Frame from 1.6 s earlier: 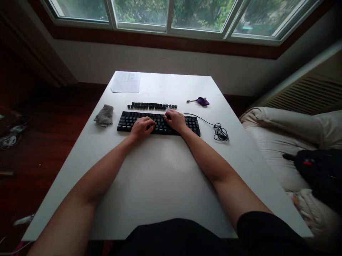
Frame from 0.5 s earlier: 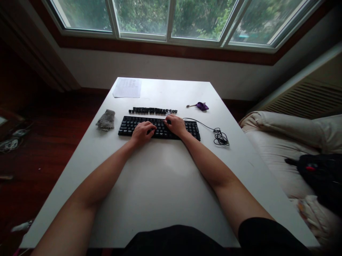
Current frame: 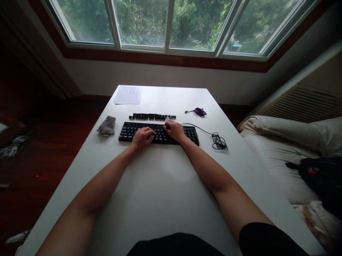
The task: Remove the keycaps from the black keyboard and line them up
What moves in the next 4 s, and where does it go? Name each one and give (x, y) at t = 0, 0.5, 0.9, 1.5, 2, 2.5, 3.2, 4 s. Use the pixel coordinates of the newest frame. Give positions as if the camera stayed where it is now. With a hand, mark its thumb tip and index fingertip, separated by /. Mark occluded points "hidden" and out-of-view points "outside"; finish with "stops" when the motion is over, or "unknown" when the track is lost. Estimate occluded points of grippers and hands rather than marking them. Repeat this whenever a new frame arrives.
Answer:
wire keycap puller with black handle: (168, 127) (167, 127) (167, 127) (167, 126) (170, 123) (168, 123) (174, 116) (172, 117)
right hand: (164, 127)/(165, 126) (164, 127)/(165, 126) (164, 127)/(165, 127) (165, 127)/(165, 127) (168, 123)/(168, 122) (167, 124)/(168, 123) (173, 117)/(172, 115) (173, 120)/(170, 116)

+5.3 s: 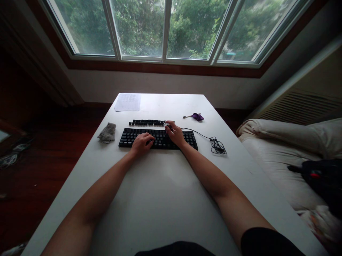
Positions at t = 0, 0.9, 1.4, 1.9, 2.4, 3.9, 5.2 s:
wire keycap puller with black handle: (170, 127) (168, 129) (170, 122) (183, 114) (187, 112) (174, 126) (168, 136)
left hand: (152, 141)/(155, 140) (153, 141)/(155, 140) (142, 133)/(144, 133) (139, 133)/(140, 133) (139, 134)/(140, 134) (153, 143)/(155, 138) (153, 143)/(155, 138)
right hand: (167, 127)/(165, 124) (165, 130)/(162, 128) (171, 129)/(165, 121) (181, 117)/(180, 106) (187, 115)/(182, 111) (172, 129)/(169, 127) (167, 142)/(167, 138)

